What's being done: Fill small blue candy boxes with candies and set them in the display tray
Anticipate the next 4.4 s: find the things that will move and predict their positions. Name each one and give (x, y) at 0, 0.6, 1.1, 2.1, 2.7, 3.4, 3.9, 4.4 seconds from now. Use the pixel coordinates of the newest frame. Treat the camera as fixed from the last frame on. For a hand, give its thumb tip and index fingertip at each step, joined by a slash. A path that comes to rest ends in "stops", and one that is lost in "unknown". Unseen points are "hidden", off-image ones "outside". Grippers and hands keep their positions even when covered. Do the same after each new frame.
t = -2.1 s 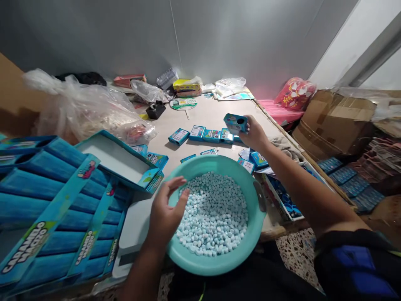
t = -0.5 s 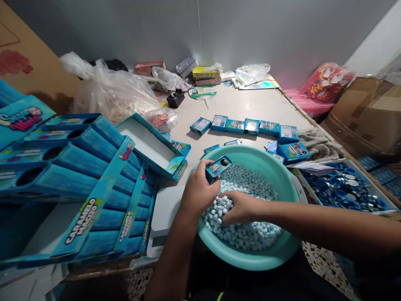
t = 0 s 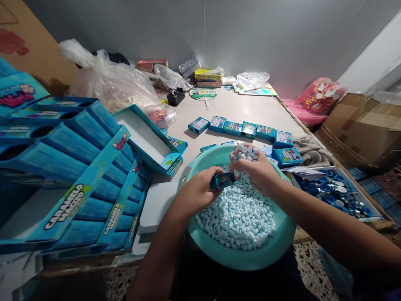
small blue candy box: (222, 181) (221, 178) (221, 177) (222, 177) (219, 175) (217, 174) (217, 175) (200, 164)
handful of pale blue candies: (243, 156) (236, 166) (238, 165) hidden hidden hidden hidden hidden
left hand: (220, 189)/(227, 176) (224, 188)/(227, 172) (224, 186)/(225, 173) (224, 185)/(224, 171) (222, 182)/(221, 169) (219, 182)/(219, 169) (220, 182)/(219, 169) (204, 164)/(194, 154)
right hand: (231, 167)/(234, 158) (234, 153)/(239, 153) (236, 152)/(235, 155) (239, 148)/(231, 159) (236, 146)/(227, 154) (226, 169)/(223, 170) (226, 167)/(226, 170) (204, 191)/(207, 178)

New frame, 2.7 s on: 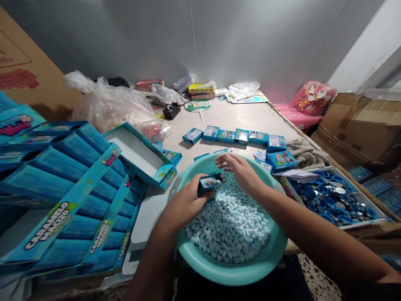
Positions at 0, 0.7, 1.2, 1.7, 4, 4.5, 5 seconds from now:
small blue candy box: (209, 184) (208, 184) (207, 184) (190, 174) (204, 178) stops
handful of pale blue candies: hidden hidden hidden hidden hidden (214, 208) (221, 161)
left hand: (211, 191)/(212, 178) (209, 191)/(210, 178) (209, 191)/(210, 178) (193, 174)/(184, 165) (203, 184)/(199, 171) (202, 182)/(197, 169) (207, 185)/(202, 172)
right hand: (222, 154)/(215, 163) (216, 177)/(214, 178) (216, 175)/(215, 178) (196, 201)/(200, 188) unknown

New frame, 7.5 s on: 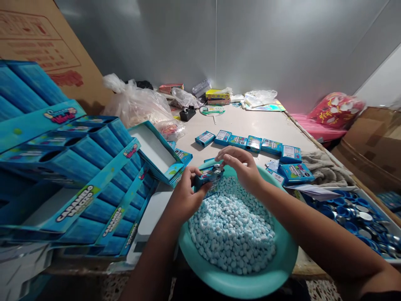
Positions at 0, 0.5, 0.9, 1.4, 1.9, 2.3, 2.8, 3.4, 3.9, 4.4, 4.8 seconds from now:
small blue candy box: (208, 176) (204, 175) (203, 178) (204, 178) (166, 191) (148, 211) (154, 215) (154, 215) (152, 214) (195, 191) (204, 187)
left hand: (209, 184)/(200, 177) (206, 182)/(196, 175) (206, 182)/(197, 176) (206, 182)/(196, 175) (166, 202)/(142, 202) (152, 217)/(137, 219) outside (115, 291)/outside (156, 226)/(131, 217) (198, 200)/(187, 183) (210, 196)/(201, 181)
right hand: (220, 157)/(218, 162) (217, 170)/(215, 171) (218, 177)/(205, 173) (218, 177)/(210, 170) (216, 175)/(210, 169) (213, 198)/(207, 189) (222, 219)/(214, 215) (222, 218)/(216, 218) (203, 241)/(196, 213) (207, 260)/(205, 238) (217, 247)/(215, 239)

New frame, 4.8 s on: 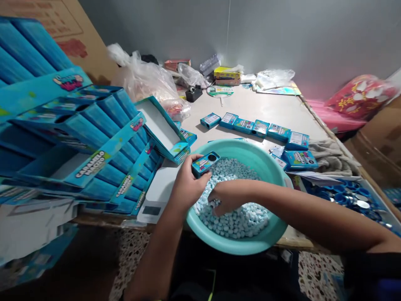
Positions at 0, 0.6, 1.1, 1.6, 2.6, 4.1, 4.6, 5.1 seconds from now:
small blue candy box: (205, 165) (221, 176) (218, 175) (210, 169) (205, 169) (161, 182) stops
handful of pale blue candies: (215, 202) (229, 155) (226, 165) hidden hidden hidden hidden hidden
left hand: (210, 172)/(202, 158) (221, 186)/(218, 169) (222, 184)/(217, 169) (215, 176)/(208, 161) (212, 175)/(206, 158) (135, 223)/(119, 226) (138, 235)/(142, 240) (149, 218)/(144, 232)
right hand: (214, 214)/(212, 209) (223, 139)/(225, 145) (223, 146)/(224, 153) (221, 143)/(214, 150) (216, 158)/(213, 161) (224, 197)/(222, 192) (223, 192)/(226, 195) (220, 186)/(219, 190)

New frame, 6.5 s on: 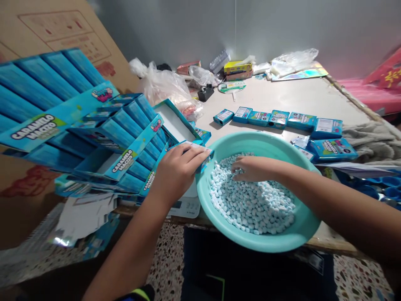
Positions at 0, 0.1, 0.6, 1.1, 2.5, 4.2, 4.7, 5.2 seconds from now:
small blue candy box: (199, 157) (202, 157) (199, 155) (196, 158) (185, 178) (219, 154) (234, 163) (244, 170)
handful of pale blue candies: hidden hidden hidden hidden hidden hidden (250, 162) (260, 151)
left hand: (197, 163)/(215, 153) (198, 164)/(217, 155) (199, 162)/(215, 155) (191, 167)/(198, 151) (252, 251)/(245, 243) (222, 170)/(202, 157) (233, 173)/(229, 158) (240, 177)/(240, 162)
right hand: (234, 178)/(232, 175) (234, 178)/(232, 176) (233, 178)/(232, 174) (234, 178)/(232, 175) (244, 186)/(241, 184) unknown

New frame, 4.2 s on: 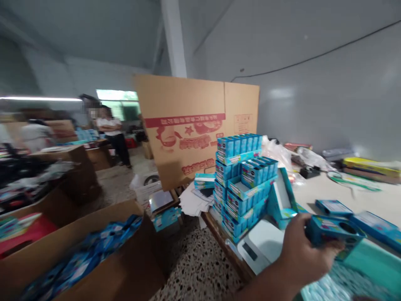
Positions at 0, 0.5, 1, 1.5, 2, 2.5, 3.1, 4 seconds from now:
small blue candy box: (334, 237) (357, 267) (382, 293) (371, 290) (365, 285) (366, 280) (348, 265) (342, 268)
left hand: (346, 256)/(318, 224) (363, 275)/(360, 252) (382, 291)/(385, 272) (372, 285)/(378, 268) (381, 284)/(382, 265) (384, 287)/(377, 261) (367, 272)/(359, 246) (354, 270)/(361, 252)

